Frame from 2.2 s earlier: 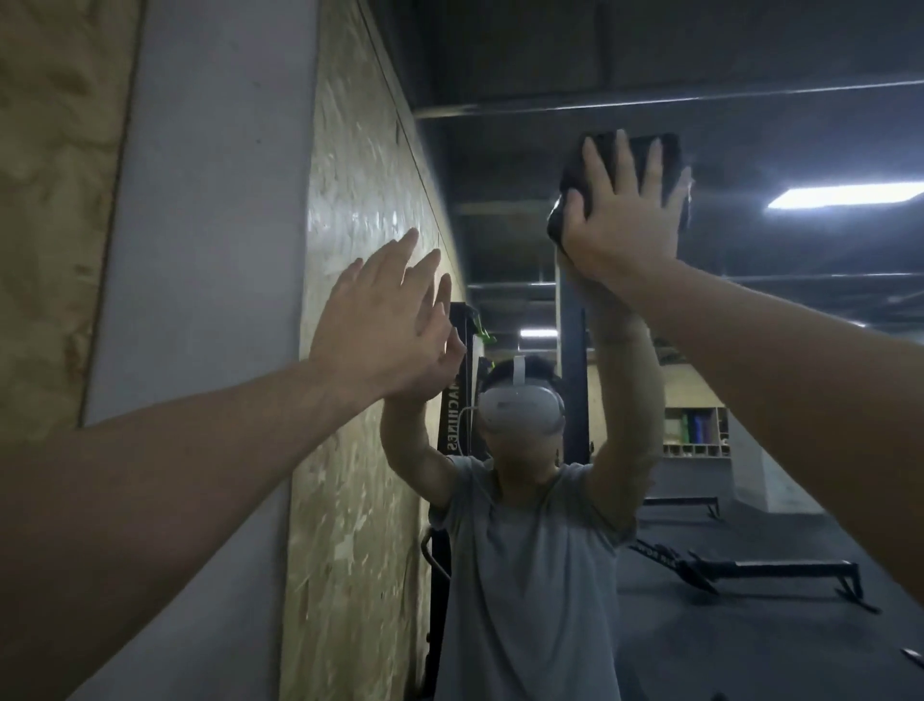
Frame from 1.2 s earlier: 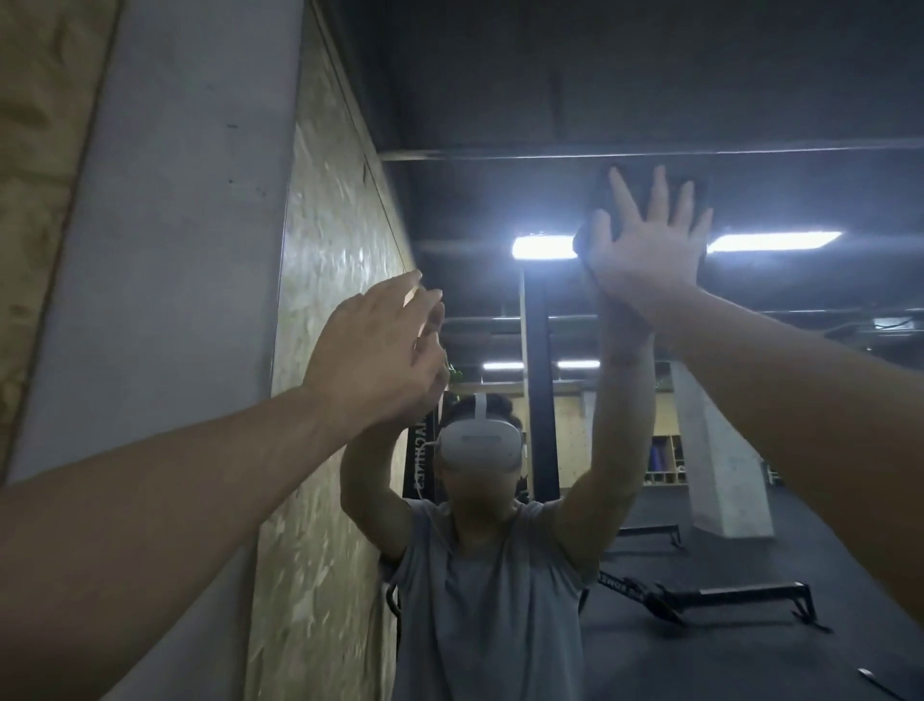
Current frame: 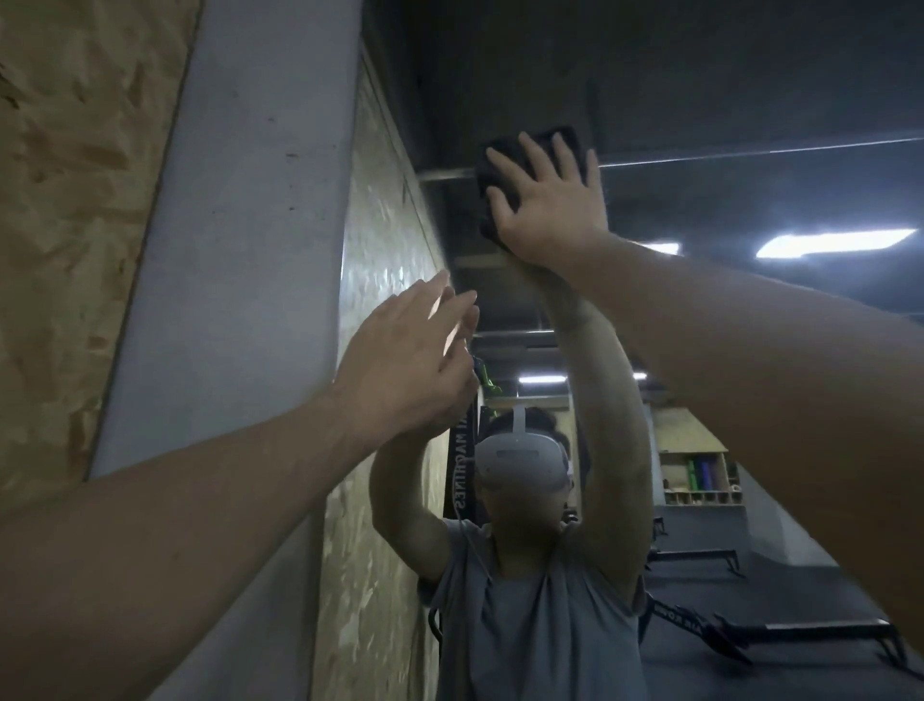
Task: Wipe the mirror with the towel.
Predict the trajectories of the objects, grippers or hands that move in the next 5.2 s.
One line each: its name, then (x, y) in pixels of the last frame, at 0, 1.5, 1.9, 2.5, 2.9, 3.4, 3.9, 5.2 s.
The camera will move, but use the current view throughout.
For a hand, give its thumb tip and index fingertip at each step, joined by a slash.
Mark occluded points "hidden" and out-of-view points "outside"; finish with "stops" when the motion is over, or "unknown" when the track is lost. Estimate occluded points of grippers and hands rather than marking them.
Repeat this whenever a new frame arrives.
dark folded towel: (536, 185) (427, 437) (457, 305) (390, 462) (429, 289) (460, 393) (663, 321) (497, 330)
left hand: (461, 342)/(466, 291) (356, 430)/(352, 414) (324, 450)/(307, 397) (299, 462)/(297, 403) (296, 460)/(292, 398) (303, 494)/(294, 452) (359, 436)/(329, 385) (338, 430)/(332, 382)
right hand: (495, 190)/(497, 152) (409, 498)/(377, 450) (411, 319)/(409, 271) (377, 520)/(343, 476) (380, 305)/(384, 260) (428, 437)/(412, 385) (618, 321)/(619, 268) (444, 347)/(447, 293)

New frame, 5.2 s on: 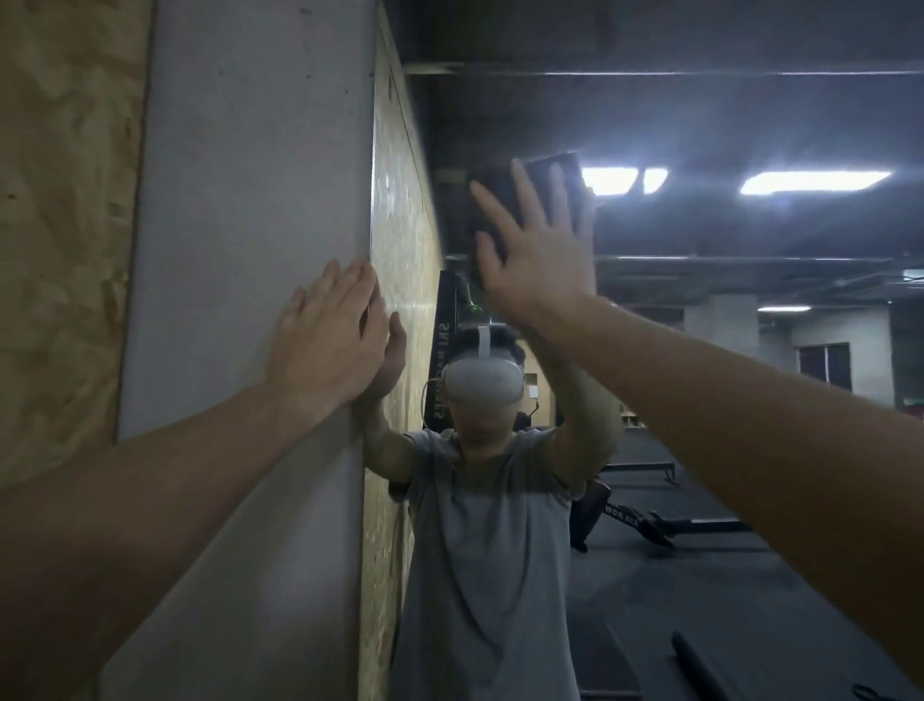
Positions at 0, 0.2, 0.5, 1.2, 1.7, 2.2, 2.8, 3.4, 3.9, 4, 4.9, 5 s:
dark folded towel: (530, 220) (467, 322) (651, 315) (466, 334) (581, 349) (683, 353) (440, 380) (433, 284) (414, 471) (417, 469) (538, 460) (597, 452)
left hand: (384, 303)/(366, 264) (386, 317)/(363, 276) (414, 344)/(376, 300) (366, 366)/(369, 318) (392, 397)/(365, 358) (381, 400)/(368, 355) (363, 451)/(365, 382) (371, 442)/(369, 400) (339, 506)/(375, 508) (337, 501)/(379, 498) (404, 499)/(379, 476) (405, 489)/(374, 467)
right hand: (480, 232)/(482, 180) (436, 370)/(415, 321) (612, 332)/(606, 281) (420, 371)/(412, 312) (548, 382)/(536, 328) (636, 360)/(662, 305) (401, 432)/(393, 368) (392, 312)/(386, 258) (389, 528)/(371, 460) (400, 525)/(374, 464) (511, 506)/(486, 449) (567, 495)/(545, 436)

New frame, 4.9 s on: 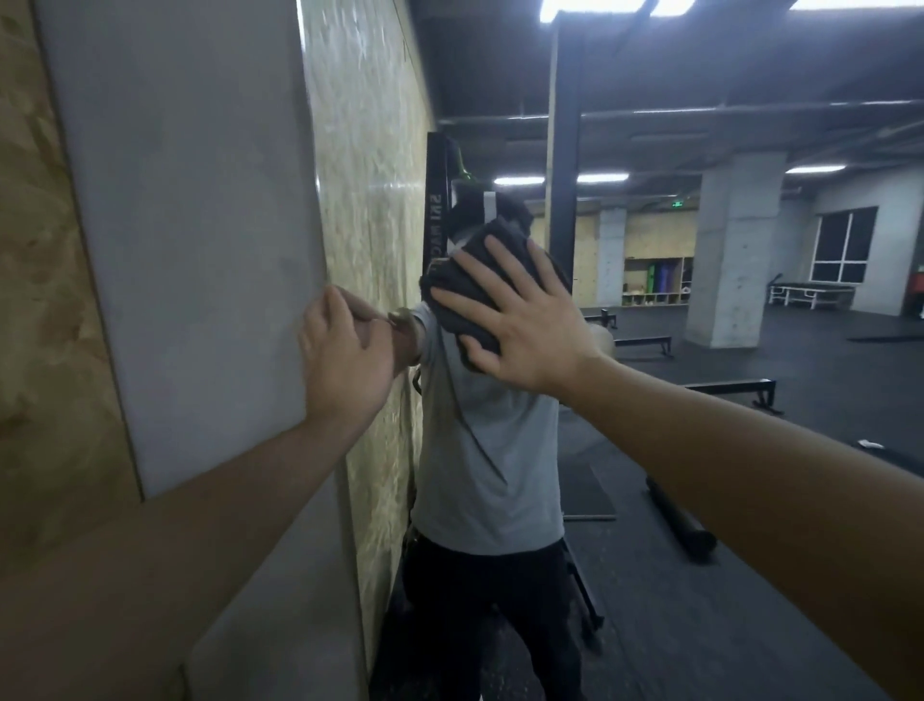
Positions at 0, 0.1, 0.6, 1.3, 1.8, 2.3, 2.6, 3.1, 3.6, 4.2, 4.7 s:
dark folded towel: (492, 289) (548, 279) (676, 260) (439, 284) (722, 129) (452, 301) (498, 320) (626, 286) (388, 319) (387, 352) (400, 406)
left hand: (367, 327)/(346, 312) (368, 319)/(340, 304) (374, 306)/(323, 281) (381, 297)/(354, 253) (486, 246)/(472, 199) (428, 278)/(418, 229) (422, 316)/(408, 268) (391, 337)/(370, 276) (307, 373)/(288, 330) (304, 363)/(297, 338) (324, 391)/(320, 372)
right hand: (468, 332)/(443, 281) (519, 320)/(499, 266) (624, 284)/(631, 223) (418, 333)/(388, 288) (678, 133)/(698, 70) (412, 366)/(401, 304) (482, 366)/(455, 322) (585, 325)/(574, 269) (357, 369)/(340, 312) (382, 403)/(345, 358) (384, 457)/(351, 411)

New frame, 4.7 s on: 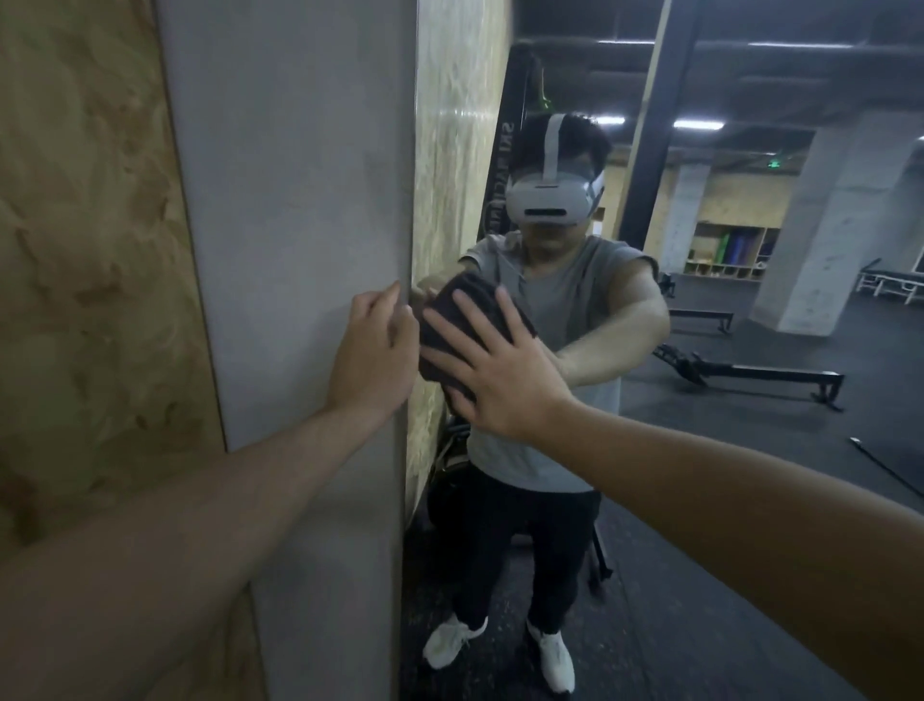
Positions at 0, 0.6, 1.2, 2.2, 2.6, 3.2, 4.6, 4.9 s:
dark folded towel: (471, 332) (705, 261) (778, 253) (750, 265) (883, 232) (706, 179) (497, 357) (699, 383)
left hand: (400, 305)/(395, 286) (498, 321)/(461, 256) (502, 339)/(492, 268) (511, 342)/(499, 257) (592, 331)/(592, 241) (560, 291)/(555, 205) (426, 435)/(421, 366) (510, 441)/(500, 369)
right hand: (449, 381)/(421, 330) (656, 304)/(648, 243) (704, 266)/(735, 198) (697, 290)/(711, 225) (812, 224)/(884, 163) (644, 225)/(650, 153) (479, 391)/(458, 348) (664, 414)/(648, 365)

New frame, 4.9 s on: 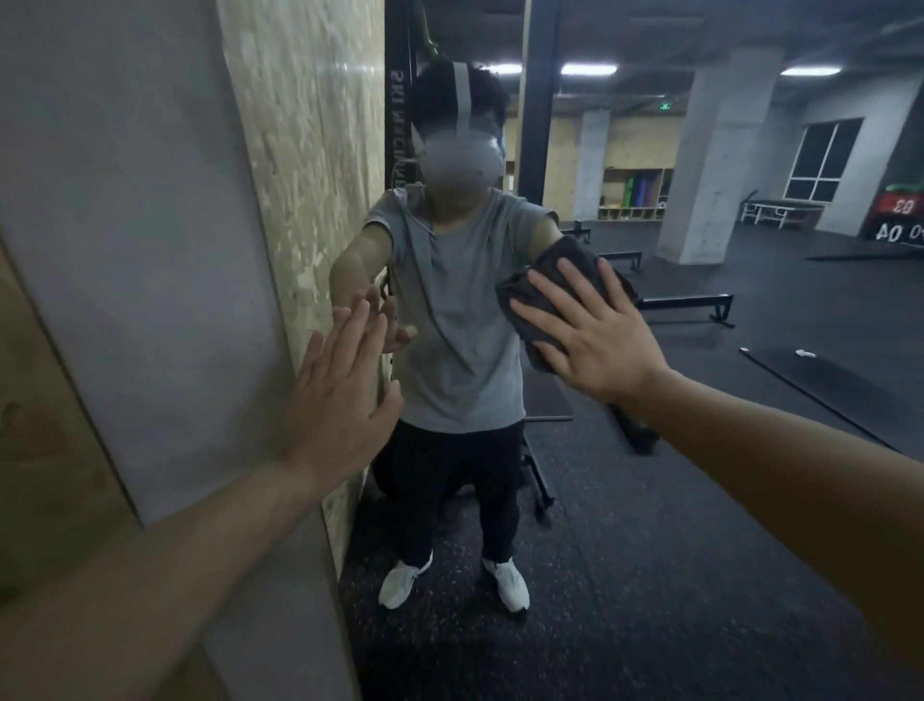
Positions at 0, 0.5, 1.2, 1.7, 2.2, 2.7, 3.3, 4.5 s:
dark folded towel: (563, 299) (546, 317) (332, 368) (547, 378) (536, 380) (347, 435) (543, 449) (488, 505)
left hand: (391, 379)/(375, 313) (373, 394)/(346, 328) (284, 436)/(263, 376) (358, 450)/(322, 383) (328, 451)/(279, 395) (280, 489)/(254, 431) (358, 487)/(321, 439) (345, 531)/(313, 484)
right hand: (538, 334)/(518, 290) (507, 347)/(502, 295) (325, 406)/(291, 373) (529, 410)/(505, 376) (507, 414)/(489, 375) (344, 478)/(304, 447) (534, 479)/(505, 452) (485, 529)/(453, 507)

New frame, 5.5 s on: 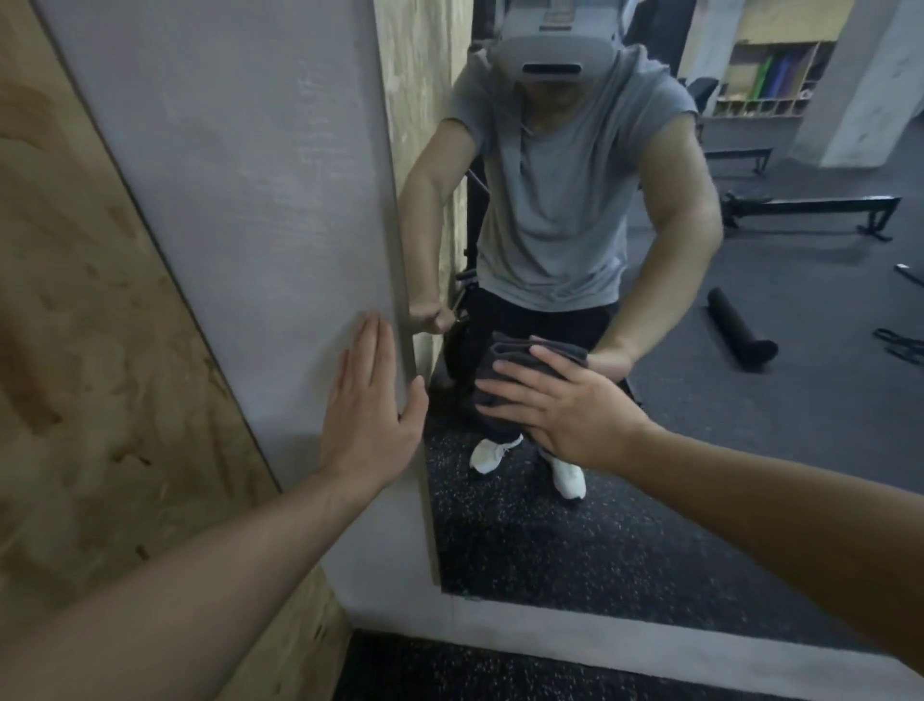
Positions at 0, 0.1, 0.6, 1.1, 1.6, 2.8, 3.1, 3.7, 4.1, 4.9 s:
dark folded towel: (530, 383) (575, 369) (478, 332) (628, 369) (571, 378) (684, 414) (507, 405) (642, 399) (795, 402) (636, 453)
left hand: (420, 378)/(378, 317) (429, 379)/(391, 319) (405, 385)/(377, 328) (442, 388)/(403, 329) (421, 395)/(395, 341) (439, 428)/(410, 377) (434, 434)/(408, 373) (505, 422)/(481, 365) (467, 408)/(421, 363) (448, 442)/(416, 400)
right hand: (526, 416)/(481, 387) (569, 404)/(527, 369) (473, 381)/(432, 342) (610, 403)/(582, 367) (545, 418)/(520, 378) (643, 440)/(635, 401) (485, 443)/(462, 404) (602, 427)/(594, 387) (740, 400)/(780, 345) (612, 476)/(593, 444)

